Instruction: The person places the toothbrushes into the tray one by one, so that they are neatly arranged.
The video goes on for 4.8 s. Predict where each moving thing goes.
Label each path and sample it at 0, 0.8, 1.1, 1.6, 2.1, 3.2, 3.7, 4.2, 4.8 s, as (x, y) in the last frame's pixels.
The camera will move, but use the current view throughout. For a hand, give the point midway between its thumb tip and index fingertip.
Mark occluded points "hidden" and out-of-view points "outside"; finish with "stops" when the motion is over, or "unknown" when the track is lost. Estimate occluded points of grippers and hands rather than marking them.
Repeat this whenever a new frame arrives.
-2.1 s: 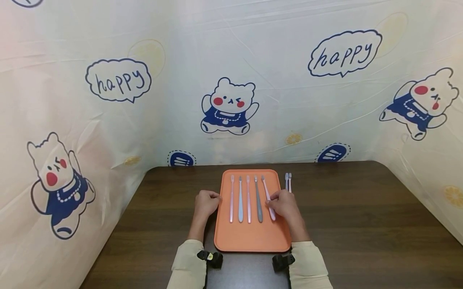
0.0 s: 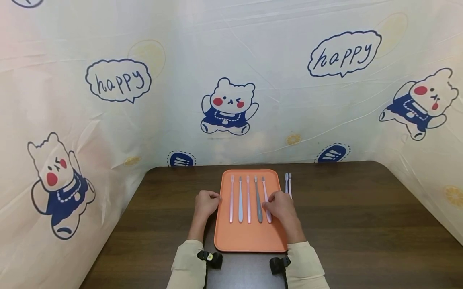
right hand: (259, 205) (263, 198) (268, 196) (278, 194) (284, 192) (287, 196) (287, 199) (286, 202) (285, 203)

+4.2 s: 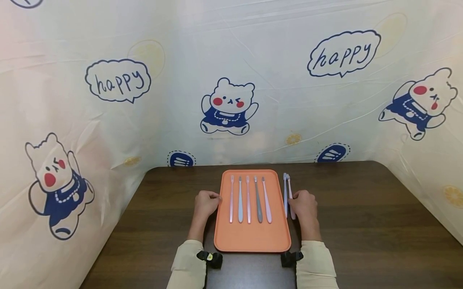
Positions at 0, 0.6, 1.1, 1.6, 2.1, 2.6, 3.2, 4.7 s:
pale lilac toothbrush: (291, 197) (292, 197) (291, 198) (290, 197) (287, 195) (284, 194) (280, 194) (274, 198)
right hand: (286, 202) (285, 202) (285, 202) (284, 201) (282, 199) (278, 197) (275, 198) (269, 200)

